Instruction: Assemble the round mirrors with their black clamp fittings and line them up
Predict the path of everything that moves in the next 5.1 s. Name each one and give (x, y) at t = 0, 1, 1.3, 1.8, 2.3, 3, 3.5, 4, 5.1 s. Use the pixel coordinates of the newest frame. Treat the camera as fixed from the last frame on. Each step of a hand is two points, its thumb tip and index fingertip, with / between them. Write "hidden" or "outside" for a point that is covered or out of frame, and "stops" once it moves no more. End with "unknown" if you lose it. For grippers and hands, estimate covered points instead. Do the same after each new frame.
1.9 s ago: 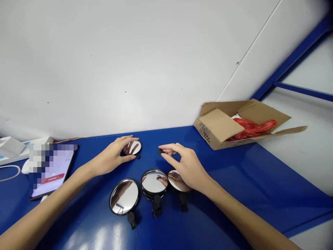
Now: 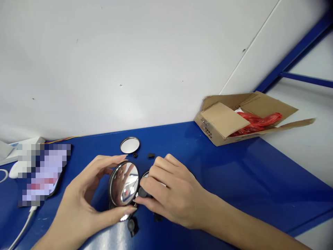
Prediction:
round black-rimmed mirror: (125, 183) (116, 211) (96, 180) (105, 179) (107, 177) (108, 178) (133, 137) (151, 138) (147, 141)
round black-rimmed mirror: (124, 210) (124, 210) (124, 210) (124, 210) (124, 210) (124, 210) (124, 210) (122, 200) (120, 199)
black clamp fitting: (143, 192) (147, 242) (162, 147) (166, 148) (150, 153) (150, 157) (151, 160) stops
left hand: (133, 197)/(126, 160) (126, 211)/(132, 214) (108, 179)/(115, 167) (114, 180)/(118, 160) (114, 177)/(121, 160) (120, 178)/(118, 158) (122, 175)/(110, 145) (116, 218)/(132, 180) (119, 214)/(129, 181)
right hand: (133, 196)/(147, 190) (141, 249)/(155, 244) (161, 149)/(154, 152) (157, 150)/(156, 151) (153, 152)/(150, 152) (123, 195)/(129, 185) (142, 150)/(146, 154) (151, 146)/(162, 152) (153, 145)/(148, 145)

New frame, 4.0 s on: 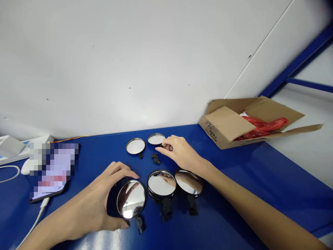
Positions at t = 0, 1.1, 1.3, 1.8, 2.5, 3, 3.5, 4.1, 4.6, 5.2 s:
round black-rimmed mirror: (131, 199) (129, 198) (126, 183) (126, 178) (114, 204) (112, 179) (114, 179) (115, 179) (121, 190) (165, 131)
black clamp fitting: (140, 223) (139, 220) (142, 195) (147, 186) (154, 168) (170, 152) (170, 153) (162, 158) stops
left hand: (123, 217)/(139, 180) (126, 214)/(136, 181) (131, 195)/(128, 168) (137, 189)/(123, 159) (124, 194)/(134, 183) (124, 177)/(121, 159) (126, 178)/(122, 161) (125, 179)/(122, 160) (125, 184)/(125, 165) (126, 173)/(117, 146)
right hand: (157, 147)/(168, 154) (159, 147)/(153, 146) (159, 144)/(154, 143) (136, 195)/(150, 186) (149, 171)/(148, 176) (163, 152)/(165, 156) (160, 156)/(163, 158) (162, 151)/(164, 159) (138, 211)/(144, 196) (169, 142)/(172, 151)

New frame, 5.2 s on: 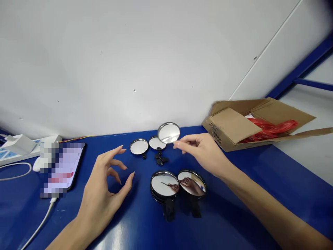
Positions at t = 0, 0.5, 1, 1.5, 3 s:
round black-rimmed mirror: (169, 133) (178, 141) stops
left hand: (130, 173)/(122, 146) (132, 174)/(124, 149) (132, 176)/(126, 150) (133, 177)/(127, 150) unknown
right hand: (173, 143)/(175, 152) (177, 146)/(182, 159) (174, 148)/(183, 164) (175, 150)/(184, 164) (186, 141)/(187, 154)

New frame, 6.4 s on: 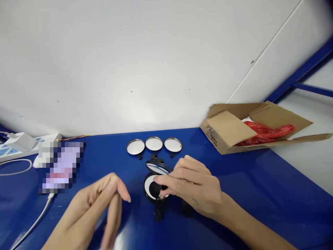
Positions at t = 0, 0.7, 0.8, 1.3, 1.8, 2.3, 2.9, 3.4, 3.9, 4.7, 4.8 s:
round black-rimmed mirror: (158, 168) (133, 169) (133, 171) (126, 200) (127, 218) (123, 188) (126, 188) (127, 189) (129, 190) (122, 183) (122, 184)
black clamp fitting: (155, 189) (155, 178) (155, 179) (158, 196) (162, 222) (168, 155) (160, 156) (156, 158) (156, 158) (158, 160) (158, 160)
right hand: (159, 187)/(157, 180) (152, 179)/(157, 175) (149, 180)/(154, 175) (153, 200)/(149, 204) (159, 224)/(157, 227) (166, 156)/(165, 152) (162, 155)/(162, 157) (159, 160)/(153, 158) (156, 162)/(151, 157) (142, 193)/(135, 182) (141, 197)/(134, 189)

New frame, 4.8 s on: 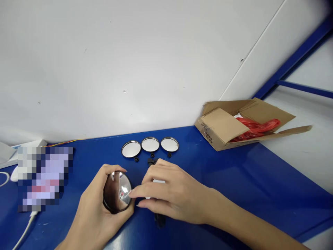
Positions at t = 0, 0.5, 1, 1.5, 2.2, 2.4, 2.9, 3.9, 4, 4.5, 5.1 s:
round black-rimmed mirror: (118, 192) (125, 198) (162, 140) (172, 149) (170, 144) stops
round black-rimmed mirror: (184, 186) (184, 186) (184, 186) (184, 186) (184, 186) (184, 186) (184, 186) (184, 186) (184, 186) (182, 173) (128, 191)
black clamp fitting: (187, 209) (187, 209) (187, 209) (187, 209) (187, 209) (187, 209) (187, 209) (187, 209) (188, 208) (186, 194) (144, 220)
left hand: (133, 190)/(123, 173) (143, 204)/(142, 170) (132, 178)/(123, 158) (129, 176)/(122, 161) (127, 175)/(121, 163) (126, 176)/(121, 163) (127, 178)/(125, 168) (132, 182)/(132, 176) (130, 181)/(131, 176) (131, 181)/(131, 176) (139, 193)/(134, 188)
right hand: (139, 205)/(132, 197) (140, 218)/(131, 209) (167, 150)/(161, 149) (169, 146)/(168, 151) (169, 151)/(170, 152) (173, 145)/(173, 150) (171, 147)/(172, 155) (190, 227)/(175, 181) (188, 222)/(175, 181) (184, 202)/(169, 163) (145, 219)/(137, 189)

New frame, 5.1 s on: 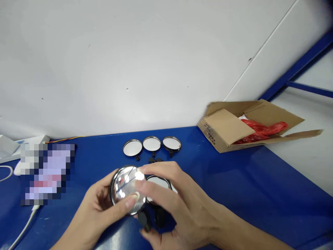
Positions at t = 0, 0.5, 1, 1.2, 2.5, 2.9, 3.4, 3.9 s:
round black-rimmed mirror: (129, 190) (128, 195) (129, 224) (127, 207) (121, 188) (119, 180) (124, 185) (124, 185)
black clamp fitting: (144, 220) (148, 232) (153, 245) (150, 216) (165, 157) (172, 152) (171, 155) (172, 155)
left hand: (140, 193)/(135, 187) (144, 187)/(136, 197) (140, 234)/(130, 222) (139, 202)/(131, 207) (133, 177)/(126, 191) (129, 170)/(125, 181) (136, 177)/(132, 185) (138, 181)/(131, 185)
right hand: (145, 219)/(139, 189) (147, 196)/(155, 193) outside (141, 240)/(152, 217) (162, 158)/(158, 161) (167, 153)/(164, 152) (165, 155)/(163, 154) (164, 154)/(163, 154)

